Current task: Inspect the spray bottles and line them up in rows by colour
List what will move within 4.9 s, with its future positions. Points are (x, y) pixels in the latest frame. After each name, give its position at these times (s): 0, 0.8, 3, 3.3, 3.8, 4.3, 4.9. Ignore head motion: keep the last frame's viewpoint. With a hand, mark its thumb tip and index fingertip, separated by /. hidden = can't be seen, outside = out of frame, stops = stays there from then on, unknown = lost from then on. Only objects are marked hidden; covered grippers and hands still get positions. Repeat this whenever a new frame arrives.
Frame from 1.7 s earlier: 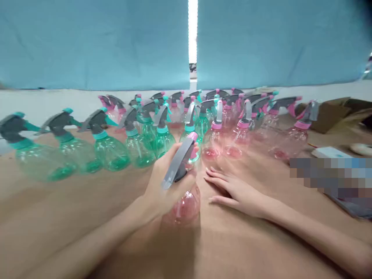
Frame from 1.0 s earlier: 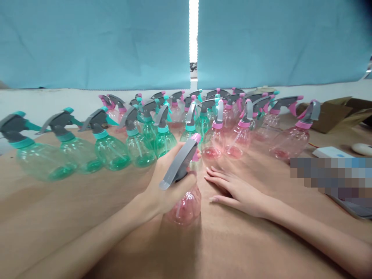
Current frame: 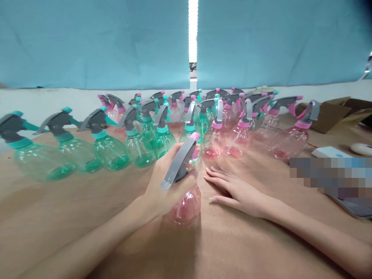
left hand: (193, 171)/(195, 158) (194, 172)/(196, 157) (195, 172)/(198, 155) (195, 171)/(200, 153) (194, 171)/(198, 154) (193, 170)/(196, 157) (188, 170)/(189, 164)

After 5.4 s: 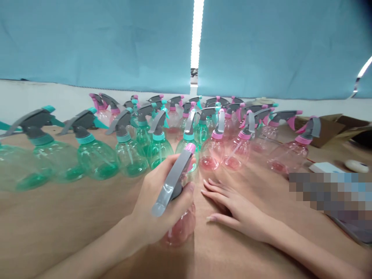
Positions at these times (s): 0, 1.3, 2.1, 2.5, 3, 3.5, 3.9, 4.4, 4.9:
pink spray bottle: (177, 212) hidden (263, 141) (266, 145) stops
pink spray bottle: (293, 152) (293, 152) (293, 152) (293, 152) (292, 145) (330, 136) (299, 170) (206, 214) (163, 220)
left hand: (188, 182)/(192, 164) (271, 174)/(267, 158) (263, 181)/(265, 174) (265, 181)/(265, 173) (283, 181)/(286, 175) (289, 182)/(291, 177) (300, 185)/(281, 158) (221, 186)/(208, 158) (173, 191)/(179, 173)

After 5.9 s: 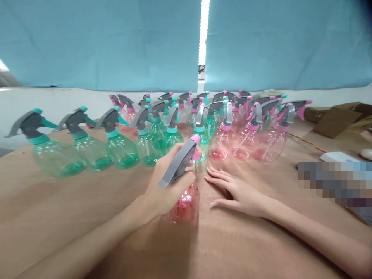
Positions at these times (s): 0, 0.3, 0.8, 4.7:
right hand: (214, 207)/(205, 178) (213, 201)/(205, 178) stops

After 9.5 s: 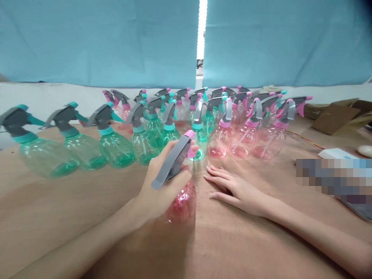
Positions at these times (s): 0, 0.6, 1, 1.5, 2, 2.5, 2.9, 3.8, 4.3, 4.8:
pink spray bottle: (178, 194) (178, 194) (178, 194) (177, 195) (175, 196) (184, 193) (233, 198) (340, 134) (316, 136) (300, 137)
left hand: (187, 168)/(193, 152) (187, 168)/(193, 152) (187, 169)/(194, 152) (185, 171)/(191, 156) (184, 172)/(188, 162) (188, 164)/(192, 145) (242, 161)/(234, 142) (286, 182)/(284, 161) (285, 176)/(288, 162) (286, 168)/(287, 156)

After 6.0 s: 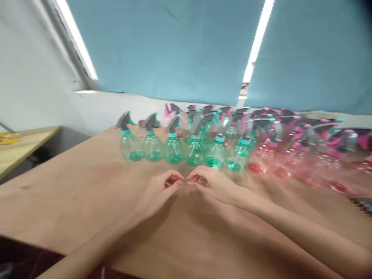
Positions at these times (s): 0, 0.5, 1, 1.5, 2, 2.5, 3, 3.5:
green spray bottle: (130, 143) (130, 143) (128, 149) (143, 174) (201, 180) (250, 190) (261, 190) (259, 190)
left hand: (182, 181)/(183, 181) (130, 148)/(116, 140) (136, 148)/(126, 140) (152, 175)/(143, 163) (210, 176)/(198, 158) (266, 168)/(263, 157) (269, 169)/(274, 159) (268, 171)/(266, 167)
right hand: (193, 182)/(189, 181) (139, 174)/(134, 166) (142, 178)/(139, 169) (141, 195)/(149, 160) (197, 201)/(203, 166) (244, 213)/(243, 172) (257, 227)/(249, 183) (255, 221)/(246, 183)

